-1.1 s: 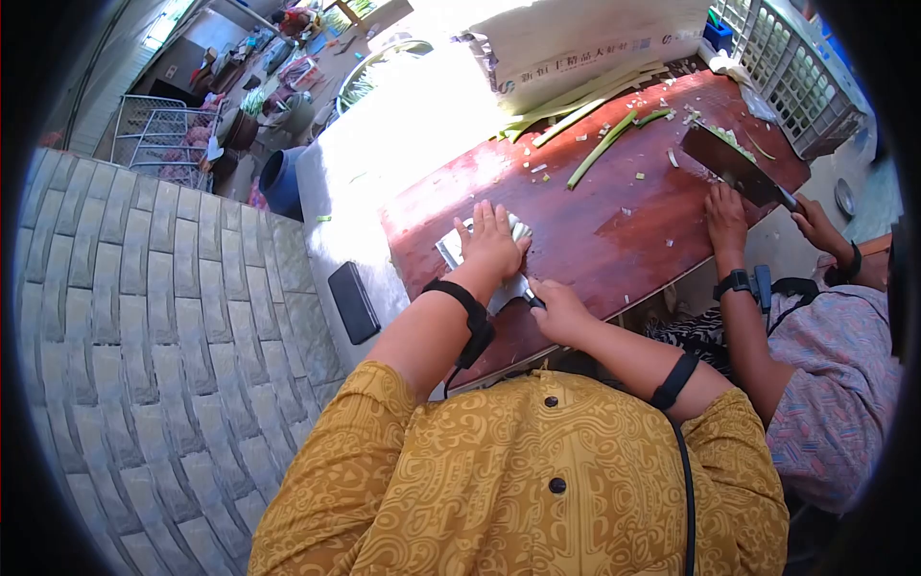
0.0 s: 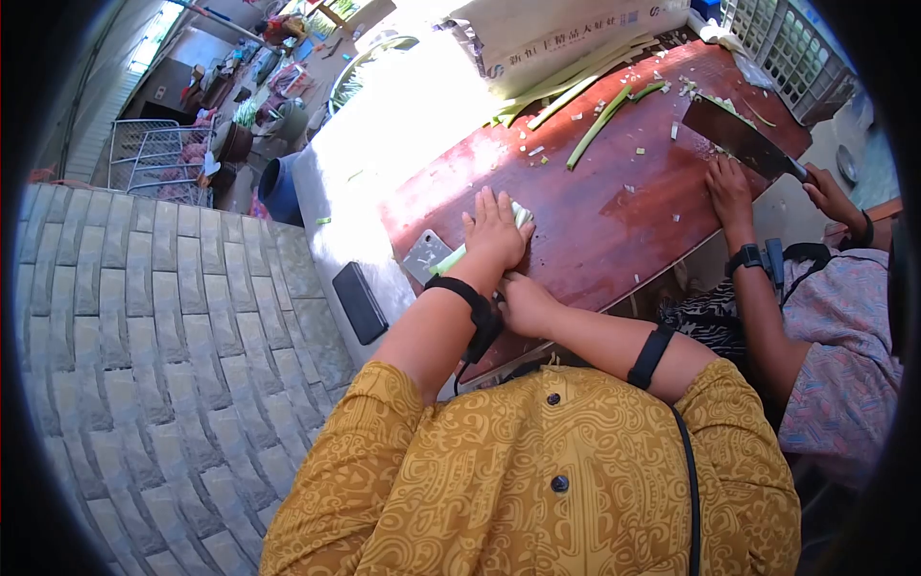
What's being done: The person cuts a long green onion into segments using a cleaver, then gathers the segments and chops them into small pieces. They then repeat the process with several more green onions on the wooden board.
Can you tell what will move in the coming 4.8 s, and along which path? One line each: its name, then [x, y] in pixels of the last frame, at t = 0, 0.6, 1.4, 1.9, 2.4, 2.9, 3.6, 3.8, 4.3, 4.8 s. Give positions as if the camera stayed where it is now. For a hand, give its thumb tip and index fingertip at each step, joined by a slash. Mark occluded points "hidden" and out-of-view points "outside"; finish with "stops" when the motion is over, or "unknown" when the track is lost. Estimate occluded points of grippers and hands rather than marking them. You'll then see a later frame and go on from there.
steel cleaver: [443, 268] [517, 319] [563, 206] [526, 224] [528, 231] [553, 223] [564, 236] [550, 240] [534, 245] [539, 249]
bunch of green onion segments: [482, 242] [482, 243] [474, 253] [472, 248] [478, 265] [485, 273] [494, 268] [490, 270] stops
left hand: [531, 222]/[500, 192] [534, 228]/[498, 192] [502, 289]/[469, 237] [504, 268]/[478, 234] [498, 270]/[492, 257] [490, 247]/[484, 234] [492, 251]/[493, 247] [496, 256]/[493, 249] [508, 283]/[500, 255] [513, 277]/[507, 254]
right hand: [496, 304]/[486, 277] [568, 329]/[549, 301] [627, 266]/[616, 226] [592, 271]/[577, 240] [572, 278]/[562, 251] [597, 279]/[590, 252] [611, 286]/[599, 257] [599, 287]/[583, 257] [585, 294]/[570, 261] [587, 296]/[567, 259]

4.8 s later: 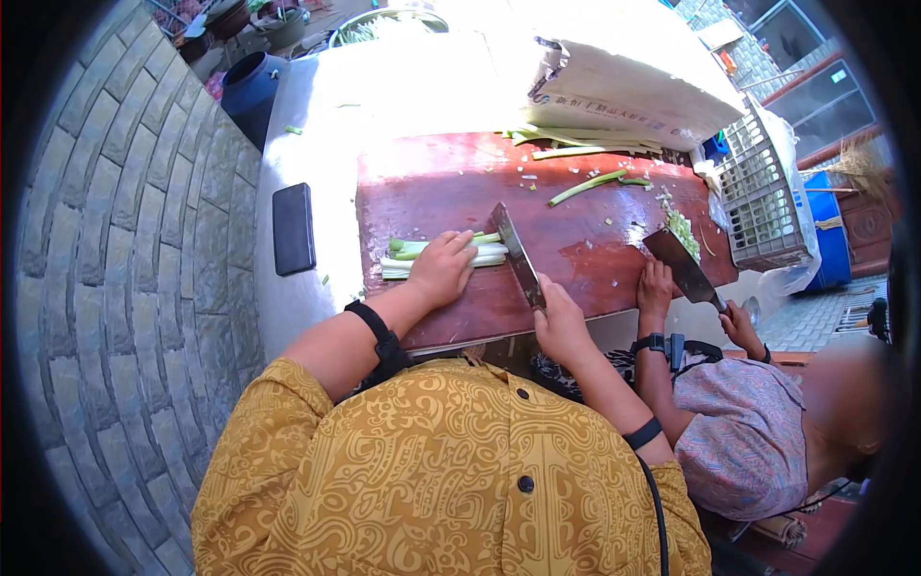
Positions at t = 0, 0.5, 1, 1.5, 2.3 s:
right hand: [540, 311]/[538, 274] [551, 295]/[552, 250] [539, 309]/[536, 264] [528, 309]/[532, 266] [538, 313]/[532, 266]

